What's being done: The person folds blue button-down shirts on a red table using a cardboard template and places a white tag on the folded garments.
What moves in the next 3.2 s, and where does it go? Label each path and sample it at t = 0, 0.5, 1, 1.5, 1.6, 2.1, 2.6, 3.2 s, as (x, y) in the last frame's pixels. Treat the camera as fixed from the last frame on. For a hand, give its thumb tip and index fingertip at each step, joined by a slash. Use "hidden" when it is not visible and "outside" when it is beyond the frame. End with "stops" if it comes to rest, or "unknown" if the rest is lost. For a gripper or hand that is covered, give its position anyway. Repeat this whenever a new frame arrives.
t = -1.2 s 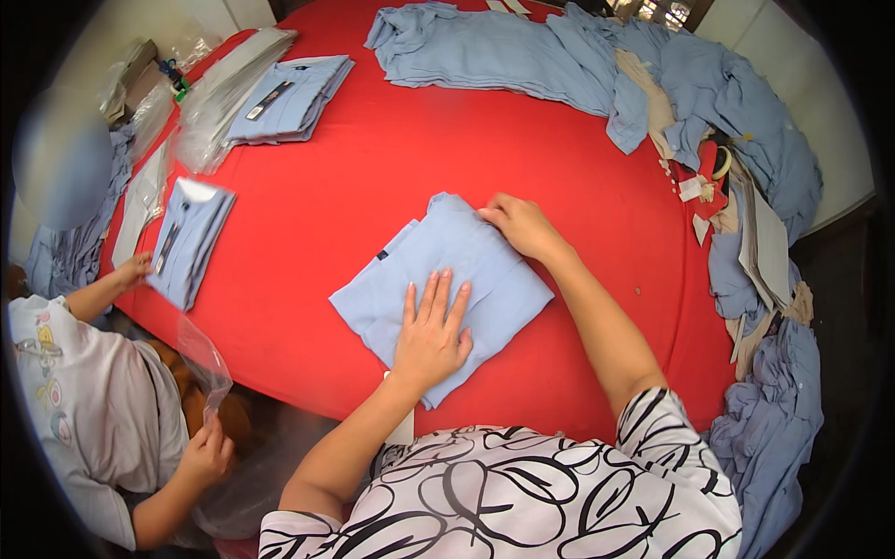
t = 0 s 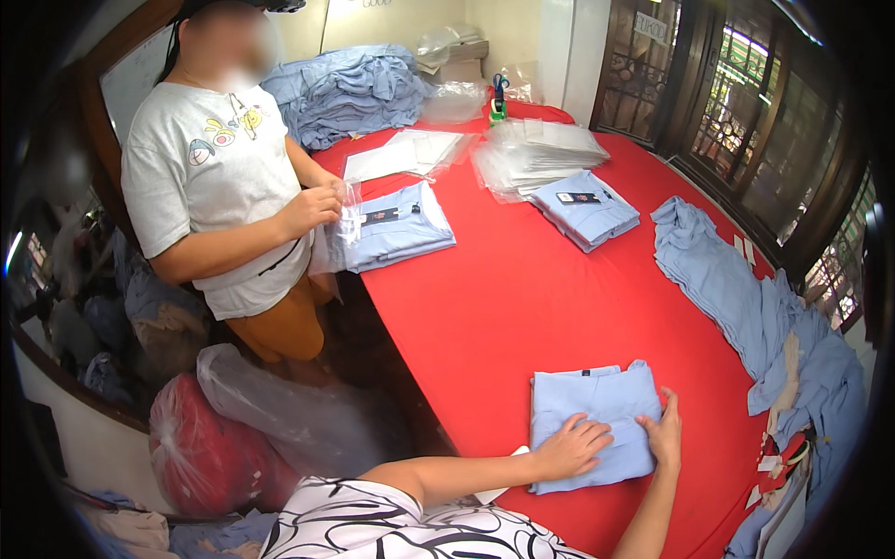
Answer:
folded light blue shirt with white hang tag: (594, 423) (617, 411) (619, 422) (618, 420) (618, 424) (611, 424) stops
left hand: (595, 464)/(612, 438) (545, 467)/(575, 447) (560, 440)/(559, 429) (553, 416)/(569, 418) (546, 411)/(564, 416) (566, 421)/(579, 399) (624, 348)/(612, 350) (541, 439)/(530, 424)
right hand: (640, 420)/(662, 394) (595, 434)/(615, 404) (594, 496)/(604, 493) (574, 494)/(588, 486) (575, 496)/(588, 486) (595, 507)/(603, 491) (588, 505)/(598, 489) (600, 503)/(604, 489)

